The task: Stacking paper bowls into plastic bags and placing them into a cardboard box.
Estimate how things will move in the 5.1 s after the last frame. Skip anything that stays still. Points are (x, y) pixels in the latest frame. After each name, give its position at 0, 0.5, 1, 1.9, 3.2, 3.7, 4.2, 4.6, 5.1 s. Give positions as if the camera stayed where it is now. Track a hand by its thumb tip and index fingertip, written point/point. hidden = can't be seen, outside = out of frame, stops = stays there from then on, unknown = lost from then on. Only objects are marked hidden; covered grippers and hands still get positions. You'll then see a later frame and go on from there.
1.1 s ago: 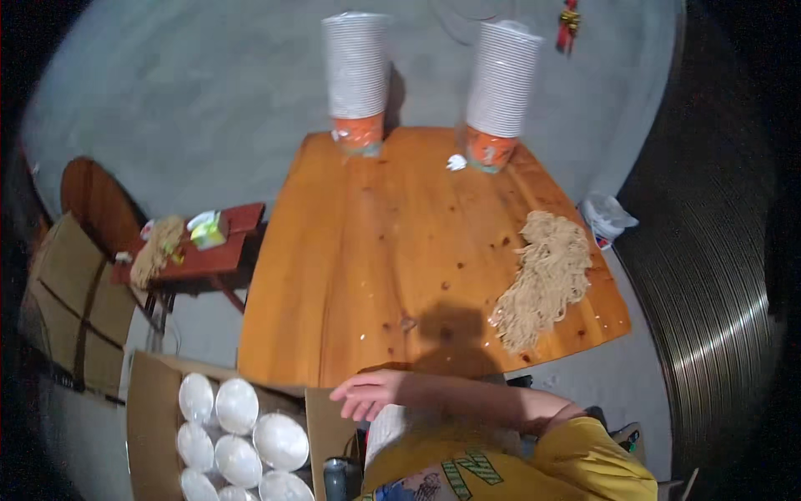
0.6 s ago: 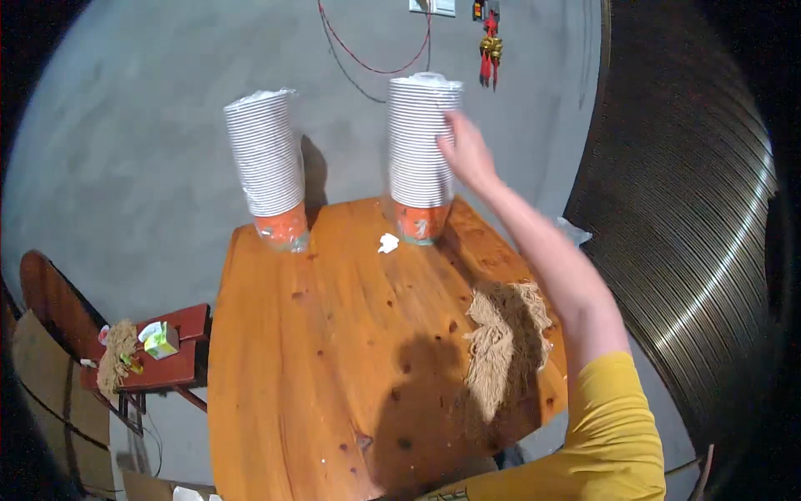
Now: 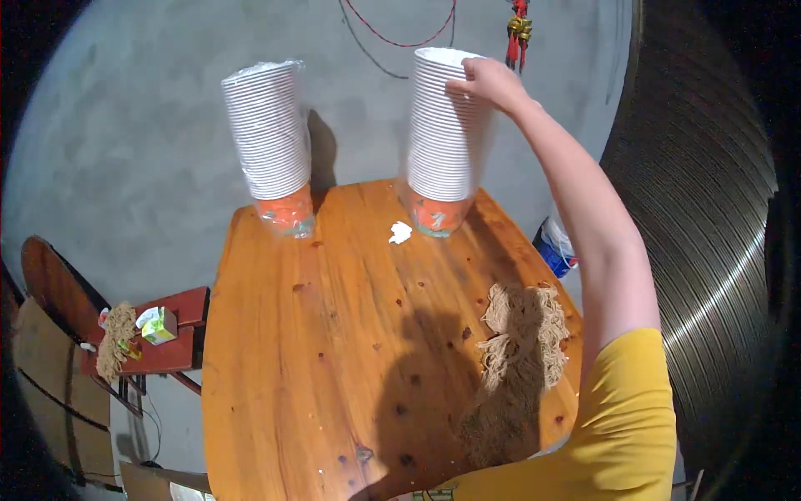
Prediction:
stack of paper bowls in a clear plastic bag: (446, 143) (459, 274) (361, 344) (357, 350) (360, 351) (356, 346) (342, 359) (331, 371) (318, 365)
left hand: outside (302, 433)/(290, 409) (329, 452)/(321, 416) (380, 485)/(357, 478) (389, 470)/(381, 469) (410, 496)/(415, 481) outside outside outside/(345, 497)
right hand: (450, 86)/(470, 75) (448, 391)/(444, 388) (384, 475)/(378, 465) (428, 477)/(435, 471) (458, 474)/(465, 468) outside (441, 441)/(446, 401) (413, 436)/(413, 407) (405, 438)/(407, 433)

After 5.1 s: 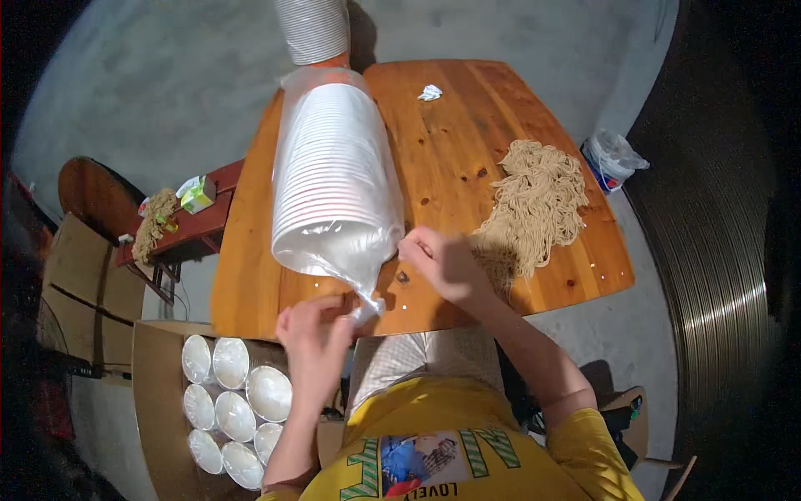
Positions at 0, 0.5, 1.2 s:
stack of paper bowls in a clear plastic bag: (335, 175) (318, 175) (327, 176)
left hand: (342, 321)/(330, 306) (368, 280)/(357, 288) (357, 357)/(383, 346)
right hand: (403, 248)/(408, 248) (379, 256)/(392, 259) (367, 263)/(363, 271)

